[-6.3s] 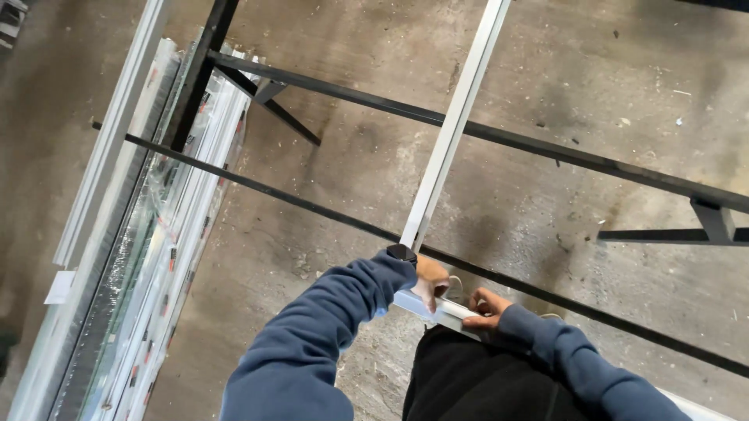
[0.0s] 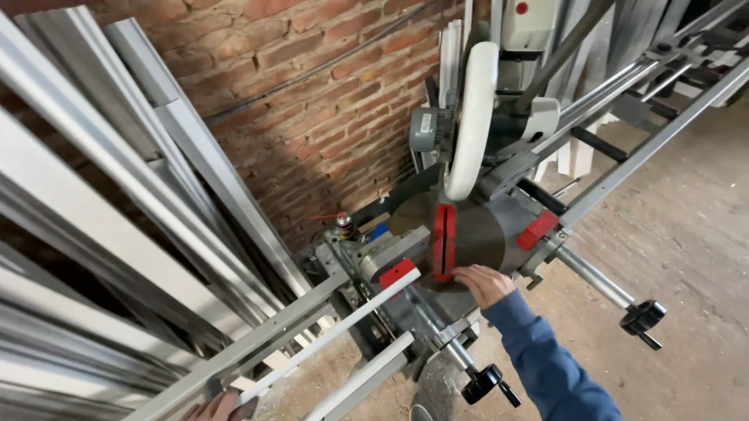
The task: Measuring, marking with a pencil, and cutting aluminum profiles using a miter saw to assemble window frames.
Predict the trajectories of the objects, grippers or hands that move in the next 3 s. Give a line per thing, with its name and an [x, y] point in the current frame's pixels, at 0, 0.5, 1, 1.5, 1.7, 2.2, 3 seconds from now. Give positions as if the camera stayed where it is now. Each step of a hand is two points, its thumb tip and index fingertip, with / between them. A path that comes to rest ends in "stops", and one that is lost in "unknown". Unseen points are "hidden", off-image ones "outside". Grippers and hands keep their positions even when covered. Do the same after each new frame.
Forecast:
thin white aluminum profile strip: hidden [384, 254] [412, 246] stops
black clamp handwheel with crank: [483, 385] [483, 385] [483, 385] [483, 385] [483, 385] [483, 385] [470, 370]
right hand: [460, 289]/[451, 281] [513, 339]/[511, 331] [535, 344]/[533, 342] [535, 328]/[532, 326] [526, 325]/[523, 322] [498, 331]/[494, 322] [474, 354]/[473, 341]

